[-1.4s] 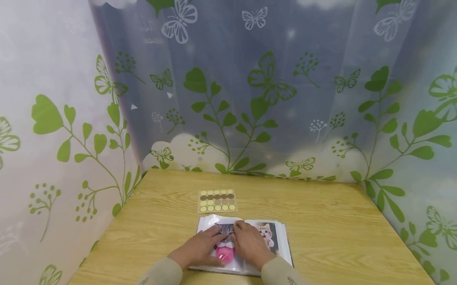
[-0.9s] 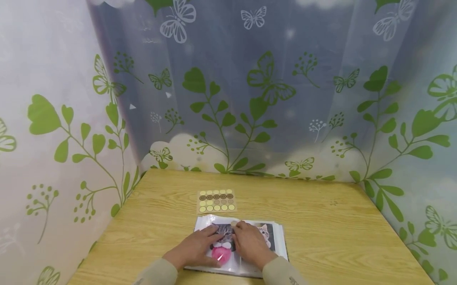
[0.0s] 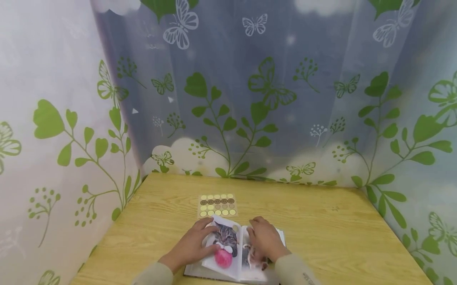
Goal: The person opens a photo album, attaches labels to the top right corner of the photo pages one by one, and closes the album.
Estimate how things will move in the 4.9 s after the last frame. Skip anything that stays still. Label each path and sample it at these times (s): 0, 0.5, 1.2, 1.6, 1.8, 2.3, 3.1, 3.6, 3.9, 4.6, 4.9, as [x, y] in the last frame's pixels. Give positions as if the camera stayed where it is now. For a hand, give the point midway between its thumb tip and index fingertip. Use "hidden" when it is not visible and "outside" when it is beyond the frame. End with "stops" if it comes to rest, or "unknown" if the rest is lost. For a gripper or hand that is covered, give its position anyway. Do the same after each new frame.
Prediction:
sheet of round labels: [218, 205] [218, 205] [218, 205] [218, 205] [218, 205] [218, 205] [220, 201] [220, 201] [223, 199] [229, 192] [234, 190]
left hand: [220, 232] [212, 216] [205, 204] [203, 203] [204, 206] [205, 208] [210, 202] [213, 206] [215, 202] [217, 194] [221, 193]
right hand: [249, 221] [253, 213] [247, 205] [241, 211] [240, 212] [239, 212] [236, 214] [234, 211] [234, 211] [238, 203] [245, 198]

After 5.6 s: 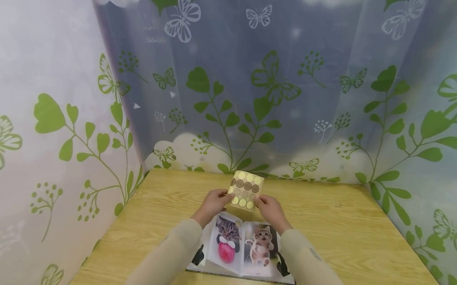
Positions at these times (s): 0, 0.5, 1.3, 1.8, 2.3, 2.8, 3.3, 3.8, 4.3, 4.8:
left hand: [232, 191] [231, 188] [236, 187] [239, 192] [241, 196] [244, 198] [243, 202] stops
right hand: [255, 199] [260, 200] [259, 198] [259, 200] [249, 194] [245, 196] [245, 198] stops

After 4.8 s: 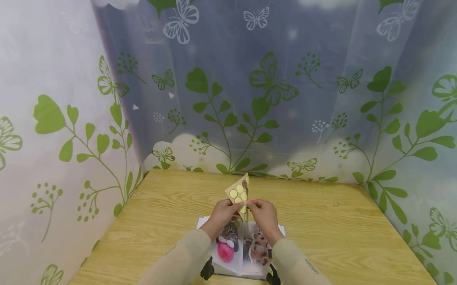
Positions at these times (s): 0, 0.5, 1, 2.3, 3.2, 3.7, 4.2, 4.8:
sheet of round labels: [240, 195] [239, 195] [230, 196] [228, 202] stops
round tan label: [247, 204] [250, 203] [258, 202] [272, 208] [273, 214] [274, 220] [272, 222] [269, 226]
left hand: [243, 201] [239, 201] [230, 198] [235, 212] [249, 245] stops
right hand: [247, 199] [250, 199] [259, 198] [270, 205] [271, 209] [271, 216] [270, 217] [267, 223]

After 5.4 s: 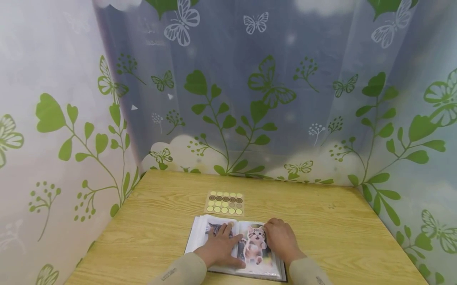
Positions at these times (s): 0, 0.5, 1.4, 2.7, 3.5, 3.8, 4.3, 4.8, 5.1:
right hand: [264, 224] [262, 226] [260, 230] [255, 230] [257, 235] [258, 235] stops

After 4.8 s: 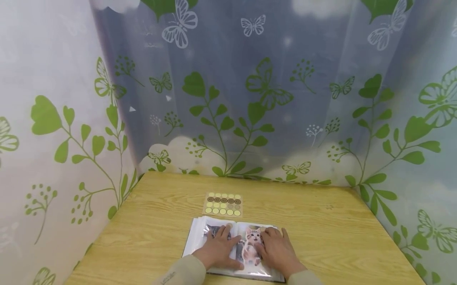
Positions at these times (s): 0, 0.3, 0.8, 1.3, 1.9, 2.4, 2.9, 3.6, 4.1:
left hand: [242, 246] [242, 245] [242, 246] [242, 245] [241, 244] [246, 251] [248, 255] [244, 254] [244, 251]
right hand: [257, 234] [257, 233] [257, 232] [266, 232] [268, 233] stops

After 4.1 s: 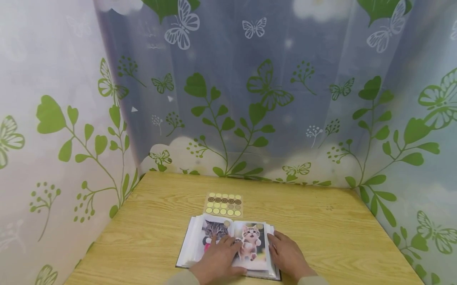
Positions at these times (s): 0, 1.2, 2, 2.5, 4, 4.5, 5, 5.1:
left hand: [244, 251] [238, 242] [215, 230] [203, 233] [202, 250] [202, 251] [203, 243] [203, 241]

